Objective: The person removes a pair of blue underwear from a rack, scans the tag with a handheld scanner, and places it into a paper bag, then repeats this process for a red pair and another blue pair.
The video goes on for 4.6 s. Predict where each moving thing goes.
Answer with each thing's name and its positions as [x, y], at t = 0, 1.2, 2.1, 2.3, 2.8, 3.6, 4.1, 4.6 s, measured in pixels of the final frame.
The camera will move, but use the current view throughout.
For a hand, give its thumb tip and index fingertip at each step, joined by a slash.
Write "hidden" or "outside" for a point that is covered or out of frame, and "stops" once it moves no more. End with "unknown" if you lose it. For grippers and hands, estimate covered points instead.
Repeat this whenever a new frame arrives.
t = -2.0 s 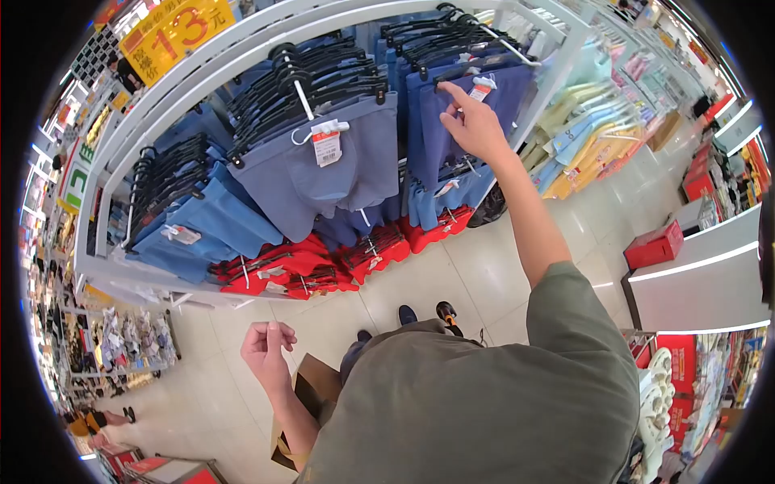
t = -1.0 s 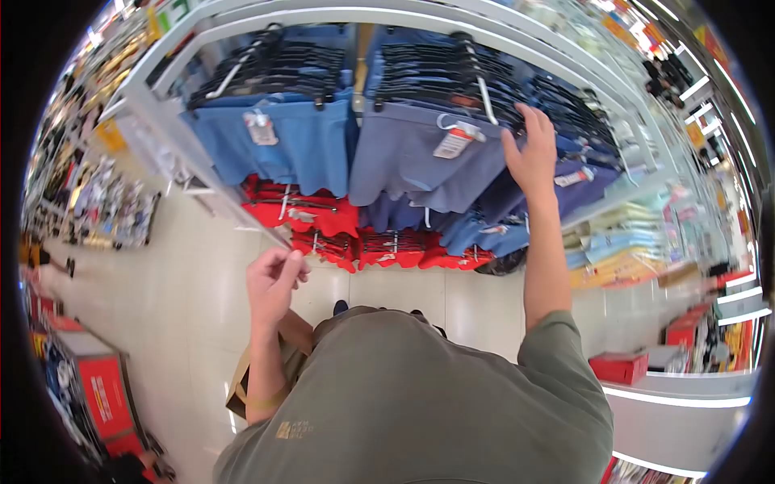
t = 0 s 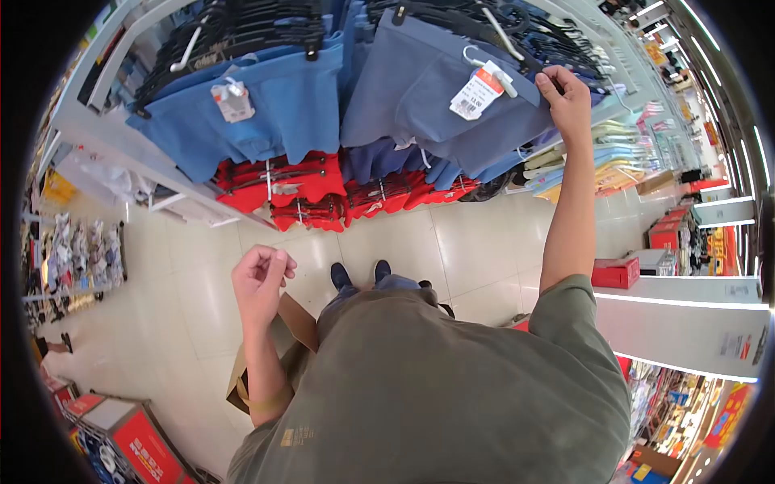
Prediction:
gray-blue underwear: [442, 97] [394, 367] [227, 389] [210, 381] [184, 354] [174, 319] [169, 315] [168, 312]
black clip hanger: [475, 36] [371, 354] [192, 379] [173, 369] [143, 347] [132, 314] [129, 301] [130, 304]
black handheld barcode scanner: [395, 290] [395, 290] [395, 290] [401, 293] [390, 244] [308, 253] [290, 263] [285, 266]
brown paper bag: [272, 357] [365, 467] outside [226, 480] [225, 471] [225, 435] [191, 423] [190, 426]
left hand: [282, 251]/[284, 261] [407, 376]/[408, 349] [238, 427]/[232, 406] [212, 414]/[207, 394] [176, 378]/[168, 361] [159, 324]/[153, 311] stops
right hand: [536, 76]/[539, 79] [459, 385]/[456, 359] [312, 353]/[309, 348] [370, 332]/[394, 313] [375, 259]/[377, 265] [255, 350]/[233, 332] [222, 357]/[206, 329] [225, 356]/[209, 328]

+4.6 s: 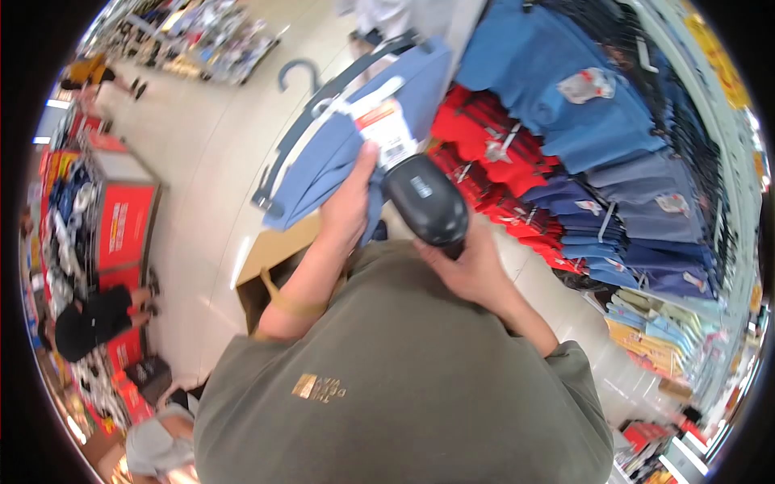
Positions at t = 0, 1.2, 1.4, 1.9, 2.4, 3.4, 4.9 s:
gray-blue underwear: [345, 145] [471, 232] [448, 228] [415, 216] [348, 180] [566, 292] [568, 274]
black clip hanger: [325, 99] [501, 209] [492, 206] [470, 167] [343, 188] [568, 262] [694, 199]
brown paper bag: [276, 269] [336, 250] [317, 248] [267, 264] [252, 254] [447, 338] [460, 374]
left hand: [368, 144]/[360, 126] [500, 231]/[483, 243] [473, 214]/[469, 222] [430, 207]/[436, 201] [388, 194]/[393, 176] [571, 290]/[573, 274] [601, 287]/[599, 278]
right hand: [422, 244]/[432, 208] [484, 139]/[463, 148] [486, 167]/[468, 173] [455, 115]/[447, 129] [373, 200]/[383, 161] [609, 298]/[602, 292] [581, 296]/[583, 280]

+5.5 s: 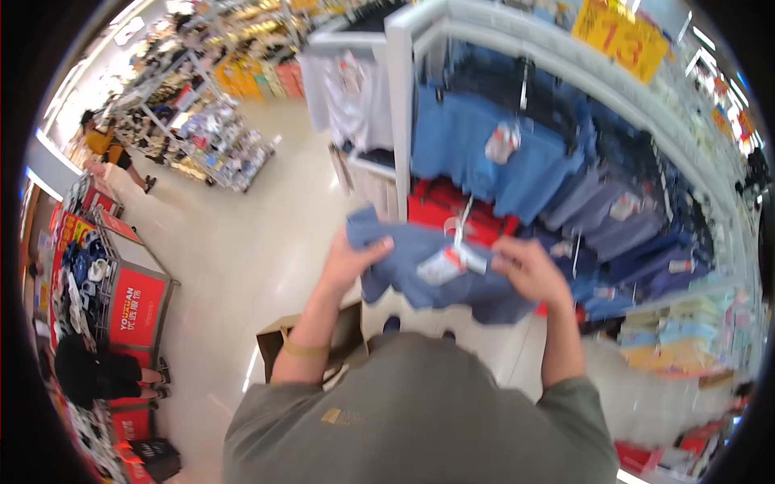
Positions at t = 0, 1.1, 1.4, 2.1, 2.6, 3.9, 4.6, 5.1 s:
gray-blue underwear: [436, 269] [485, 282] [493, 290] [496, 274] [384, 309] [351, 324] [309, 318] hidden
bright blue underwear: [490, 157] [490, 157] [490, 157] [490, 157] [490, 157] [490, 157] [496, 175] [449, 269]
black clip hanger: [507, 112] [507, 112] [507, 112] [507, 112] [507, 112] [507, 112] [510, 119] [468, 210]
brown paper bag: [309, 345] [367, 342] [375, 338] [368, 310] [354, 299] [332, 327] [299, 319] [317, 310]
left hand: [389, 242]/[379, 220] [489, 285]/[483, 265] [492, 278]/[488, 260] [455, 227]/[447, 232] [467, 217]/[458, 218] [409, 260]/[408, 264] [359, 256]/[360, 248] [419, 263]/[439, 246]
right hand: [497, 265]/[498, 258] [483, 289]/[481, 251] [508, 287]/[545, 239] [481, 285]/[484, 267] [387, 323]/[382, 298] [565, 154]/[575, 131] [572, 169]/[570, 174] [531, 238]/[531, 250]

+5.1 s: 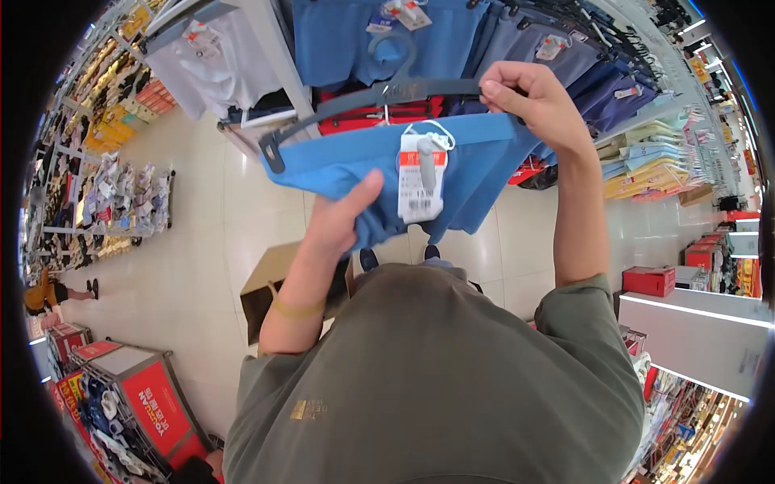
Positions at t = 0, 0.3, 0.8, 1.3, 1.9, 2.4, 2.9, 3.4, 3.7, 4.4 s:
bright blue underwear: [400, 169] [433, 180] [472, 189] [463, 180] [436, 193] [432, 196] [430, 195] [412, 189] [414, 188] [396, 194]
black clip hanger: [394, 92] [357, 193] [494, 158] [495, 146] [460, 159] [457, 162] [378, 199] [359, 199] [364, 194] [338, 217]
brown paper bag: [288, 290] [376, 281] [477, 304] [461, 286] [430, 295] [427, 303] [441, 304] [442, 299] [440, 301] [431, 312]
left hand: [370, 171]/[380, 144] [439, 157]/[465, 154] [497, 176]/[509, 170] [498, 166]/[505, 161] [478, 186]/[473, 174] [477, 190]/[471, 176] [479, 191]/[470, 175] [463, 184]/[456, 170] [473, 184]/[462, 171] [446, 183]/[437, 171]
right hand: [485, 88]/[489, 102] [560, 129]/[563, 119] [529, 221]/[546, 202] [532, 202]/[533, 207] [506, 209]/[506, 220] [515, 202]/[511, 206] [511, 179]/[513, 189] [478, 283]/[489, 275] [487, 298]/[492, 302] [561, 213]/[548, 215]

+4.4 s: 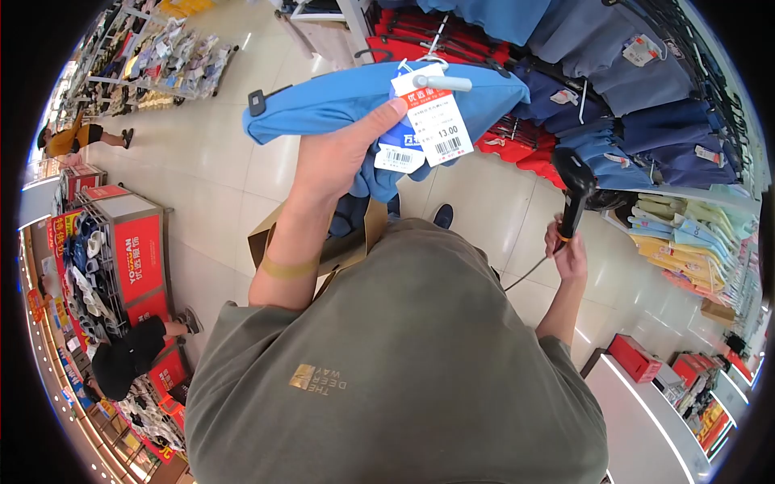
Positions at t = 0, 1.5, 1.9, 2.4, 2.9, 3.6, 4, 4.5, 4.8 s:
gray-blue underwear: [348, 218] [340, 207] [353, 207] [388, 223] hidden hidden [512, 288] [457, 233] [415, 194]
bright blue underwear: [375, 111] [354, 103] [374, 92] [449, 149] [502, 185] [545, 182] [568, 228] [507, 187] [455, 106]
black clip hanger: [258, 102] [351, 63] [355, 60] [438, 113] [534, 182] [528, 200] [521, 181] [575, 61] outside
black handheld barcode scanner: [574, 181] [459, 174] [497, 163] [481, 257] hidden hidden hidden hidden hidden
brown paper bag: [317, 240] [313, 230] [334, 222] [360, 245] [399, 255] [449, 275] [491, 293] [417, 263] [370, 210]
left hand: [399, 101]/[400, 87] [375, 94]/[375, 80] [381, 91]/[387, 67] [447, 123]/[444, 128] [544, 199]/[509, 211] [557, 207]/[545, 196] [580, 198]/[568, 195] [548, 179]/[531, 182] [481, 82]/[471, 94]
right hand: [573, 228]/[559, 222] [451, 223]/[467, 191] [486, 204]/[501, 184] [477, 272]/[473, 272] [552, 130]/[517, 120] [481, 227]/[489, 209] [608, 236]/[602, 225] [640, 149]/[634, 143] [610, 0]/[602, 0]

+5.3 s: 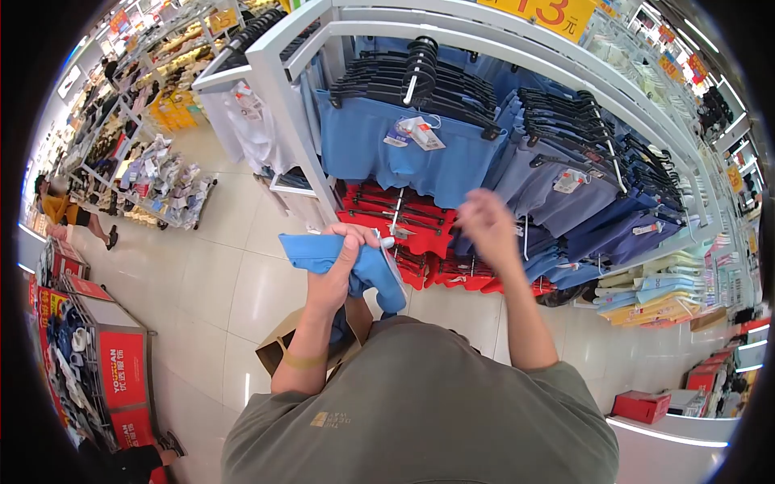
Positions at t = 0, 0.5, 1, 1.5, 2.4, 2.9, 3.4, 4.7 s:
bright blue underwear: [351, 264] [421, 245] [442, 263] [535, 310] [453, 386] [505, 393] [462, 390] [340, 342]
red underwear on hanger: [397, 227] [397, 227] [397, 227] [397, 227] [397, 227] [397, 227] [397, 227] [415, 282]
brown paper bag: [309, 339] [322, 297] [354, 324] [411, 365] [494, 379] [504, 395] [459, 399] [331, 350]
left hand: [354, 236]/[362, 240] [400, 232]/[385, 200] [458, 266]/[454, 248] [466, 264]/[466, 266] [537, 313]/[535, 309] [514, 329]/[513, 329] [447, 336]/[449, 349] [355, 283]/[344, 258]
right hand: [462, 214]/[466, 198] [435, 254]/[434, 240] [460, 285]/[474, 248] [533, 331]/[531, 304] [448, 378]/[436, 358] [514, 356]/[509, 354] [483, 284]/[481, 273] [481, 265]/[475, 268]

